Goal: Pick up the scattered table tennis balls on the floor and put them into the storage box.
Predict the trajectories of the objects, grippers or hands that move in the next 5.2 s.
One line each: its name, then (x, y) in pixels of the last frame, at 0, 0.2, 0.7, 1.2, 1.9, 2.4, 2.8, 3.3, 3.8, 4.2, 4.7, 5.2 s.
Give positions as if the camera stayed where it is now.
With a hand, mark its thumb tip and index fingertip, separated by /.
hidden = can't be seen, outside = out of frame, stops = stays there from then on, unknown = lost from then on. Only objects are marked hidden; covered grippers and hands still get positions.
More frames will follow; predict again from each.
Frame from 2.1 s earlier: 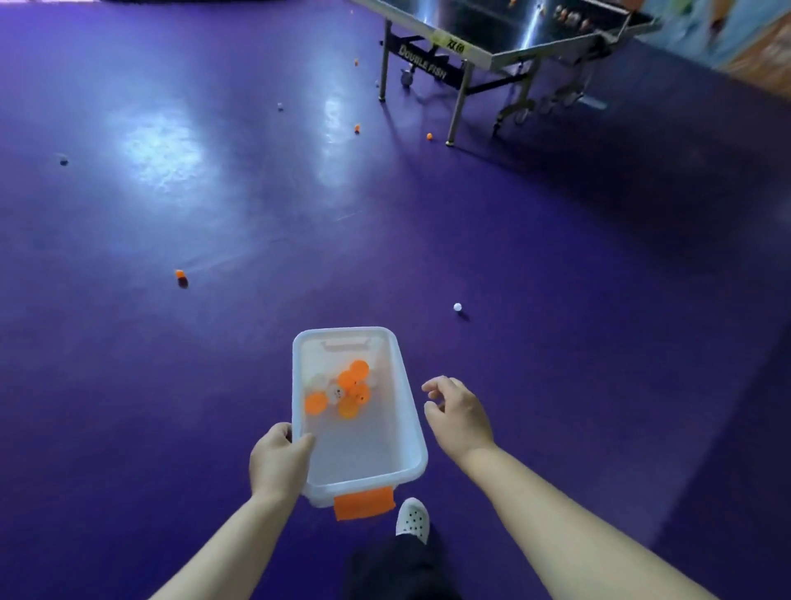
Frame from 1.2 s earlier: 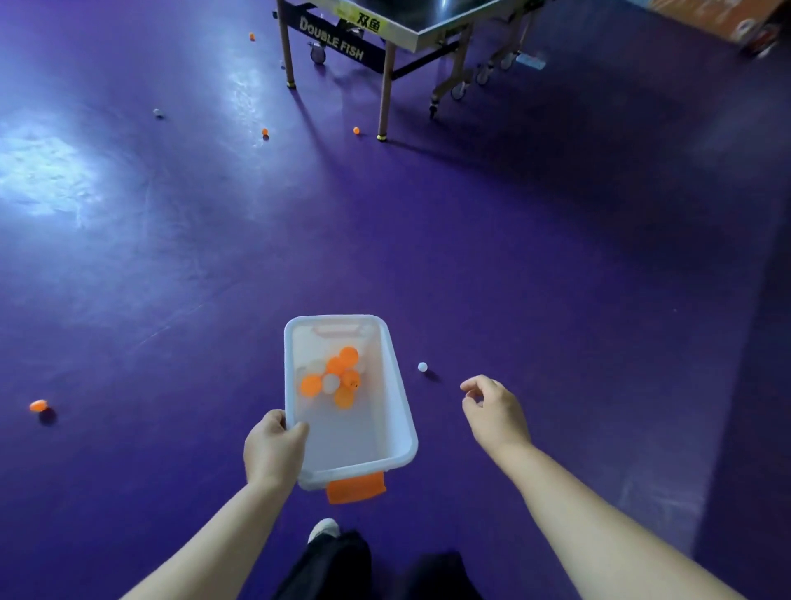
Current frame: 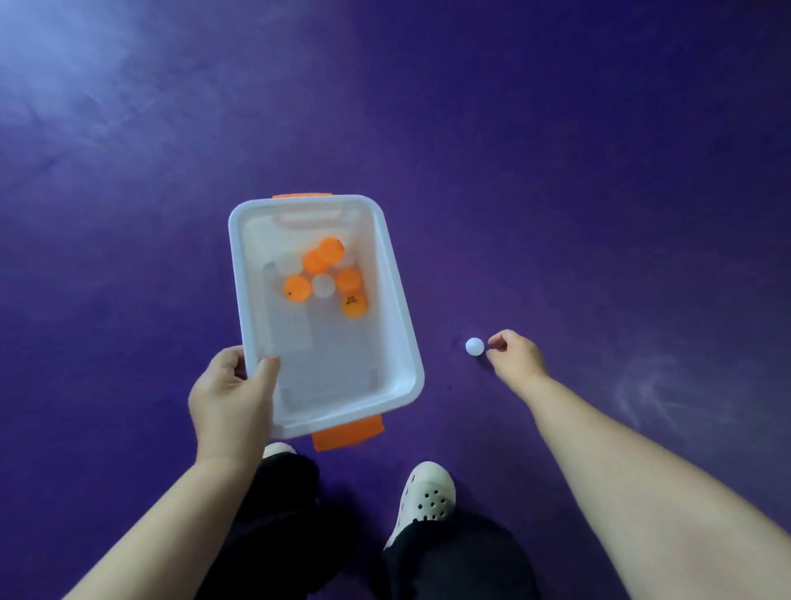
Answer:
translucent storage box with orange latches: (324, 314) (319, 301) (309, 288) outside hidden hidden hidden hidden outside outside hidden hidden
white table tennis ball: (475, 346) (475, 346) (460, 323) (189, 343) hidden hidden hidden hidden outside outside outside hidden
left hand: (271, 356)/(270, 360) (276, 334)/(277, 337) (268, 328)/(272, 329) outside unknown
right hand: (495, 351)/(491, 347) (469, 352)/(479, 331) (451, 328)/(457, 317) outside/(68, 292) unknown

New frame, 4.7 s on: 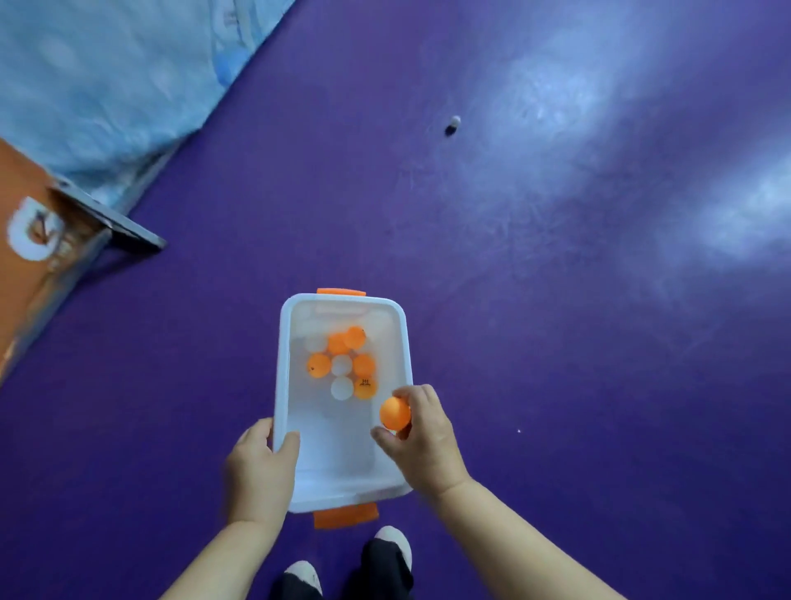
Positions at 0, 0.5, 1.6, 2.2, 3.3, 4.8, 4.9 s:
translucent storage box with orange latches: (344, 402) (463, 270) outside outside (421, 22) outside outside
white table tennis ball: (342, 388) (446, 262) outside outside (421, 20) outside outside
orange table tennis ball: (394, 413) (426, 335) outside outside (426, 50) outside outside
white table tennis ball: (456, 121) (456, 121) (456, 121) (456, 121) (454, 124) outside outside
left hand: (290, 431)/(293, 435) (339, 311)/(329, 339) outside outside (404, 22)/(405, 23) outside outside
right hand: (373, 428)/(391, 396) (651, 225)/(641, 261) outside outside (459, 105)/(457, 104) outside outside

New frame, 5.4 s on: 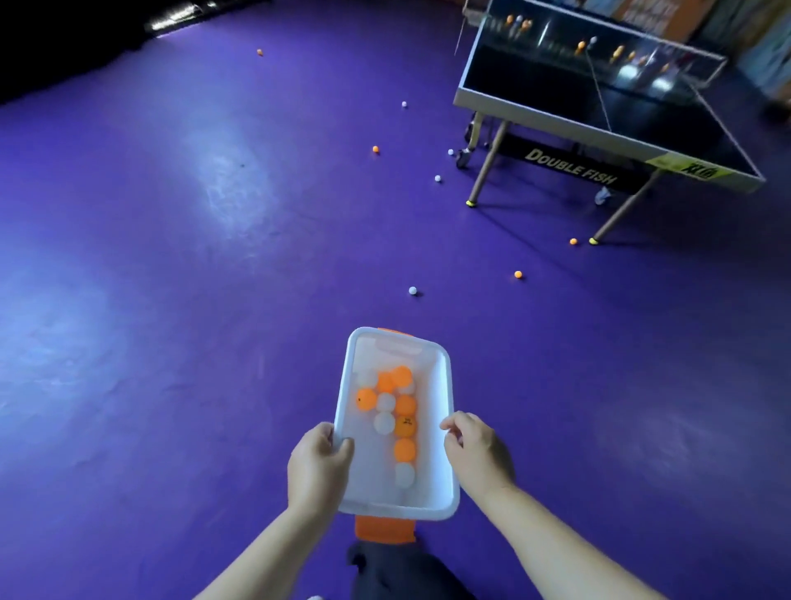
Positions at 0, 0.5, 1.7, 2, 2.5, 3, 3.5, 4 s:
translucent storage box with orange latches: (395, 424) (401, 279) (405, 144) (436, 127) (460, 111) (469, 122) (473, 172) (469, 225)
white table tennis ball: (384, 423) (393, 278) (401, 142) (433, 125) (458, 109) (469, 121) (473, 172) (468, 226)
orange table tennis ball: (404, 450) (405, 296) (399, 152) (432, 133) (453, 114) (463, 124) (468, 175) (463, 229)
white table tennis ball: (404, 475) (402, 312) (392, 158) (424, 138) (446, 117) (456, 125) (461, 175) (457, 228)
left hand: (341, 441)/(329, 456) (359, 285)/(351, 286) (382, 137)/(376, 133) (417, 117)/(412, 117) (449, 99)/(445, 104) (463, 109)/(459, 113) (469, 157)/(464, 163) (465, 215)/(463, 218)
right hand: (455, 432)/(444, 427) (443, 292)/(436, 291) (425, 161)/(425, 160) (451, 142)/(452, 144) (467, 126)/(465, 133) (457, 142)/(460, 141) (451, 204)/(453, 208) (427, 262)/(432, 267)

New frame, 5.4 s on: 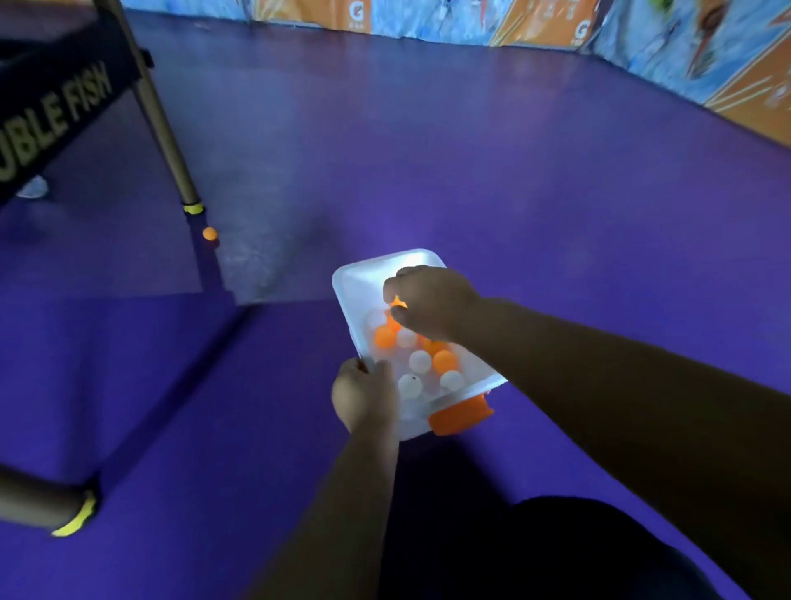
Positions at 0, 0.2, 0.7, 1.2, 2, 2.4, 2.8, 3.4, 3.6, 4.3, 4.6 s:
translucent storage box with orange latches: (414, 343) (397, 351) (312, 343) (304, 317) (334, 239) (335, 160) (345, 180) (312, 191) (308, 194) (321, 193) (345, 168)
white table tennis ball: (420, 361) (404, 359) (300, 352) (292, 319) (331, 247) hidden hidden hidden hidden hidden hidden
orange table tennis ball: (445, 361) (426, 358) (319, 352) (310, 320) hidden hidden hidden hidden hidden hidden hidden
white table tennis ball: (451, 381) (435, 373) hidden hidden hidden hidden hidden hidden hidden hidden hidden
white table tennis ball: (409, 386) (391, 375) (281, 361) (273, 328) hidden hidden hidden hidden hidden hidden hidden
orange table tennis ball: (372, 309) (372, 309) (372, 309) (368, 310) (354, 273) (349, 208) (367, 213) (322, 212) (316, 215) hidden hidden
orange table tennis ball: (210, 233) (210, 233) (210, 233) (210, 233) (210, 233) (210, 233) (210, 233) (210, 233) (210, 231) (306, 193) (358, 206)
left hand: (379, 362)/(382, 372) (368, 360)/(369, 367) (284, 362)/(283, 382) (280, 338)/(274, 344) (309, 247)/(301, 263) (301, 159)/(298, 158) (279, 171)/(274, 182) (217, 216)/(213, 210) (215, 224)/(210, 214) (313, 176)/(303, 175) (309, 155)/(299, 149)
right hand: (395, 298)/(386, 290) (365, 263)/(357, 260) (365, 285)/(362, 285) (379, 312)/(358, 306) (358, 232)/(353, 226) (370, 165)/(360, 154) (370, 171)/(366, 169) (335, 188)/(332, 184) (331, 192)/(328, 186) (342, 191)/(341, 190) (372, 169)/(368, 161)

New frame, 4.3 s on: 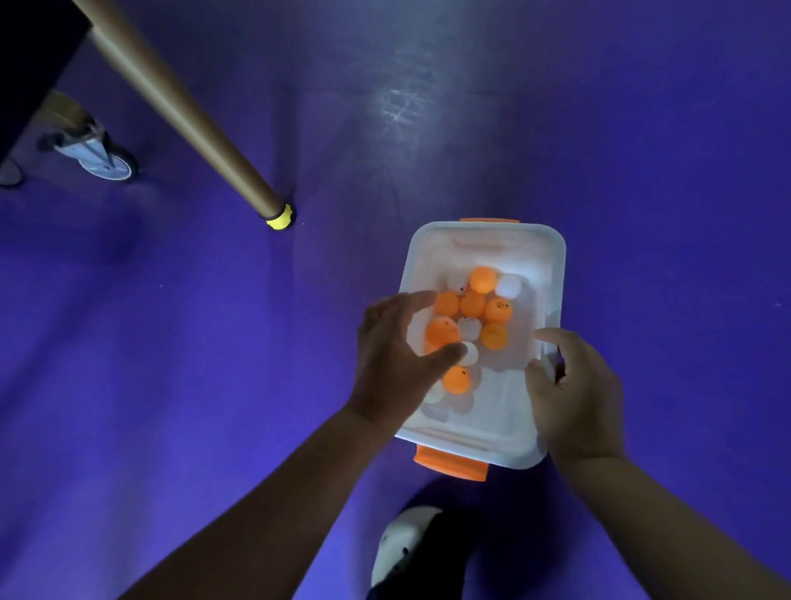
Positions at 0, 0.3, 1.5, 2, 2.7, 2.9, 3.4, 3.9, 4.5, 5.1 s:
translucent storage box with orange latches: (478, 343) (571, 446) hidden hidden hidden hidden hidden hidden hidden hidden
orange table tennis ball: (442, 333) (588, 593) hidden hidden hidden hidden hidden hidden hidden hidden
left hand: (460, 345)/(439, 300) (444, 412)/(416, 353) unknown
right hand: (535, 360)/(534, 339) (691, 504)/(681, 436) unknown

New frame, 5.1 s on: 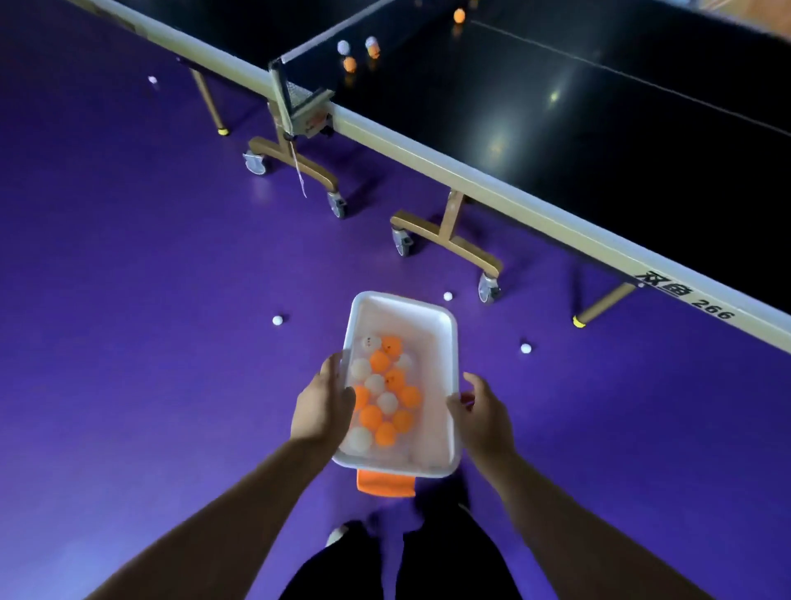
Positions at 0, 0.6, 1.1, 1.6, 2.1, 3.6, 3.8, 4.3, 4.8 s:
translucent storage box with orange latches: (397, 386) (422, 308) (419, 297) (439, 335) (454, 345) (457, 340) (458, 337) (455, 329) (451, 325)
white table tennis ball: (525, 348) (525, 348) (525, 348) (525, 348) (525, 348) (525, 348) (525, 348) (525, 348) (499, 339)
left hand: (343, 389)/(343, 352) (387, 302)/(388, 278) (394, 289)/(397, 275) (420, 329)/(421, 317) (433, 337)/(440, 325) (442, 331)/(453, 318) (441, 327)/(450, 322) (437, 324)/(445, 316) (432, 319)/(439, 312)
right hand: (451, 398)/(462, 377) (479, 358)/(480, 350) (468, 358)/(466, 355) (464, 399)/(460, 396) (440, 427)/(449, 430) (494, 332)/(498, 337) (496, 352)/(497, 355) (513, 357)/(519, 344) (493, 339)/(496, 332)

